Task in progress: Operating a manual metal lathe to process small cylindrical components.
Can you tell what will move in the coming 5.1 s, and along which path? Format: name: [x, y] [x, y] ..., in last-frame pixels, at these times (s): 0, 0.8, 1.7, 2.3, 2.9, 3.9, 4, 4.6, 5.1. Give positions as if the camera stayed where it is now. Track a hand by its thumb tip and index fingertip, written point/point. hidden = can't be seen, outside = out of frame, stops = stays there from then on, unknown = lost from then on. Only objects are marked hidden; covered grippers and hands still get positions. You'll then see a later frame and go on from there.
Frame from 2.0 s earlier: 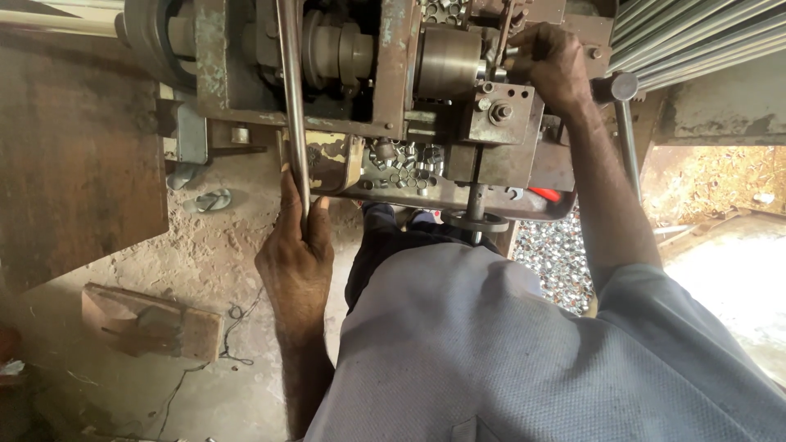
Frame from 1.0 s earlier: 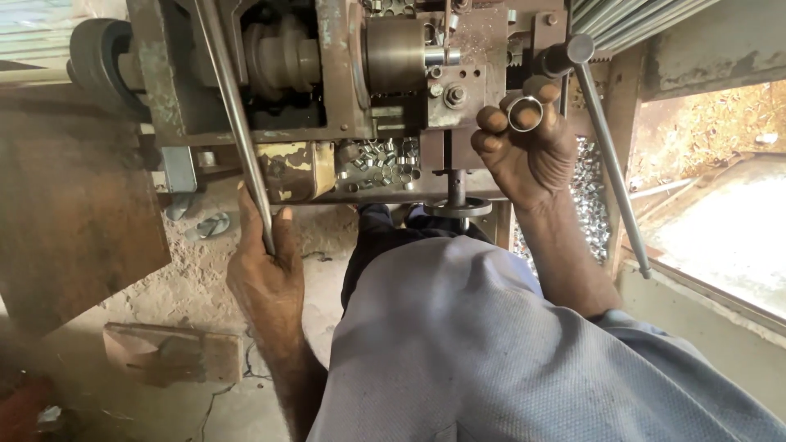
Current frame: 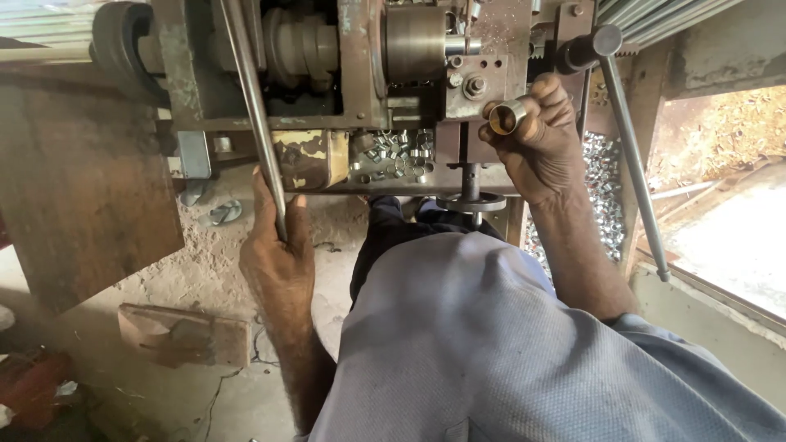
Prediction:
small shiny metal ring: [506, 118] [452, 112] [332, 138] [329, 123] [307, 155] [342, 141] [341, 140] [414, 65] [407, 95]
long steel lever with end knob: [257, 117] [257, 118] [210, 107] [212, 110] [213, 125] [218, 125] [210, 122] [201, 121] [202, 121]
left hand: [303, 201]/[257, 173] [300, 201]/[254, 171] [306, 220]/[301, 218] [303, 225]/[300, 217] [303, 225]/[290, 227] [310, 229]/[292, 230] [308, 232]/[293, 230] [294, 235]/[290, 233] [299, 233]/[296, 229]
right hand: [529, 123]/[535, 96] [470, 120]/[482, 99] [354, 128]/[345, 119] [339, 106]/[335, 122] [320, 149]/[316, 155] [352, 147]/[371, 109] [352, 146]/[372, 103] [439, 69]/[431, 66] [430, 91]/[426, 97]

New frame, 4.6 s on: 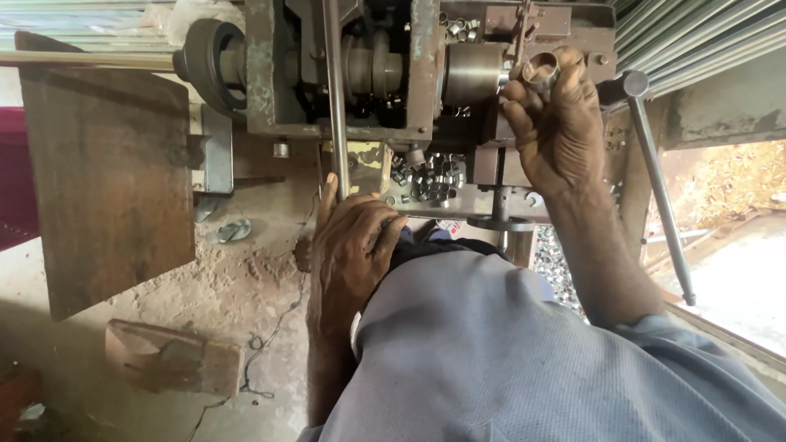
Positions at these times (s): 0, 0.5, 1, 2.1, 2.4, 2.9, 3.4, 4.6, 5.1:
small shiny metal ring: [543, 66] [525, 95] [573, 120] hidden hidden [534, 58] hidden hidden hidden
long steel lever with end knob: [336, 104] [338, 105] [346, 107] [358, 82] [362, 72] [361, 65] [364, 70] [350, 67] [362, 77]
left hand: [403, 217]/[397, 216] [409, 215]/[403, 212] [413, 212]/[406, 210] [379, 216]/[372, 206] [386, 205]/[383, 199] [382, 204]/[381, 196] [384, 200]/[386, 197] [374, 204]/[371, 199] [376, 207]/[371, 200]
right hand: [570, 70]/[557, 69] [552, 91]/[540, 98] [604, 104]/[582, 129] [573, 87]/[583, 91] [575, 47]/[596, 40] [554, 51]/[539, 39] [551, 52]/[544, 43] [620, 88]/[608, 74] [667, 96]/[626, 83]

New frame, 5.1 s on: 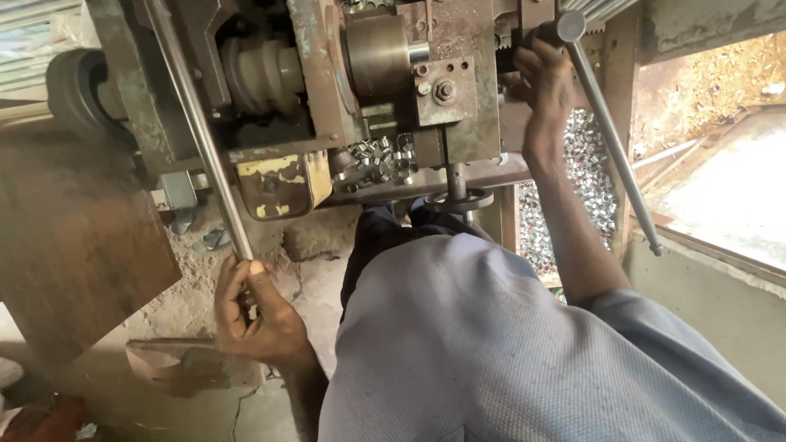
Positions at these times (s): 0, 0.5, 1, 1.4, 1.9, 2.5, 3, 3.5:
long steel lever with end knob: [200, 133] [202, 139] [199, 137] [196, 150] [209, 166] [197, 165] [197, 168] [199, 190]
left hand: [255, 266]/[247, 262] [249, 266]/[239, 260] [247, 267]/[238, 264] [241, 272]/[230, 266] [246, 261]/[225, 243] [235, 267]/[213, 250] [234, 266]/[211, 253] [231, 272]/[208, 264]
right hand: [568, 71]/[533, 51] [556, 57]/[533, 47] [513, 106]/[506, 97] [500, 116]/[499, 105] [551, 57]/[552, 56] outside outside outside

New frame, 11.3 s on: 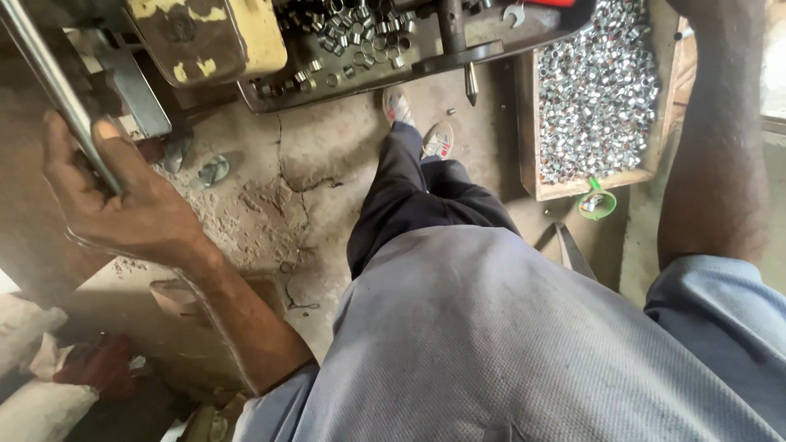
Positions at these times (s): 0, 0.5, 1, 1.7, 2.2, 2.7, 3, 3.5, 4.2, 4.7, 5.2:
long steel lever with end knob: [37, 55] [93, 52] [80, 49] [65, 36] outside [53, 40] stops
left hand: [91, 129]/[57, 123] [161, 152]/[123, 140] [151, 155]/[105, 142] [115, 173]/[102, 171] [88, 151]/outside [71, 291]/outside [61, 252]/outside outside outside outside outside

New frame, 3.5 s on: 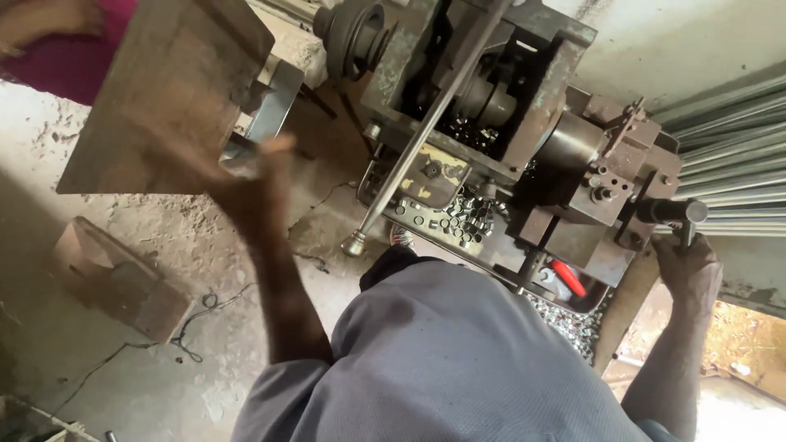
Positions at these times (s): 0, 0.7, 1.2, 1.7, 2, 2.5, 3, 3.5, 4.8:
long steel lever with end knob: [430, 120] [430, 120] [430, 120] [430, 120] [430, 120] [430, 120] [430, 120] [485, 99] [460, 117]
dark feed lever with round hub: [688, 233] [688, 243] [691, 249] [704, 251] [690, 249] [697, 258] [699, 272] [698, 259] [707, 334]
left hand: [283, 124]/[146, 122] [220, 95]/[93, 115] [233, 85]/[115, 96] [244, 63]/[126, 69] [363, 24]/outside [414, 19]/outside [388, 113]/[384, 110] [444, 207]/[419, 173] [425, 215]/[404, 205]
right hand: [655, 236]/[676, 241] [664, 245]/[673, 234] [666, 253]/[674, 243] [676, 254]/[682, 245] [665, 252]/[672, 240] [670, 260]/[674, 251] [678, 269]/[705, 259] [700, 263]/[723, 260] [688, 242]/[655, 229]

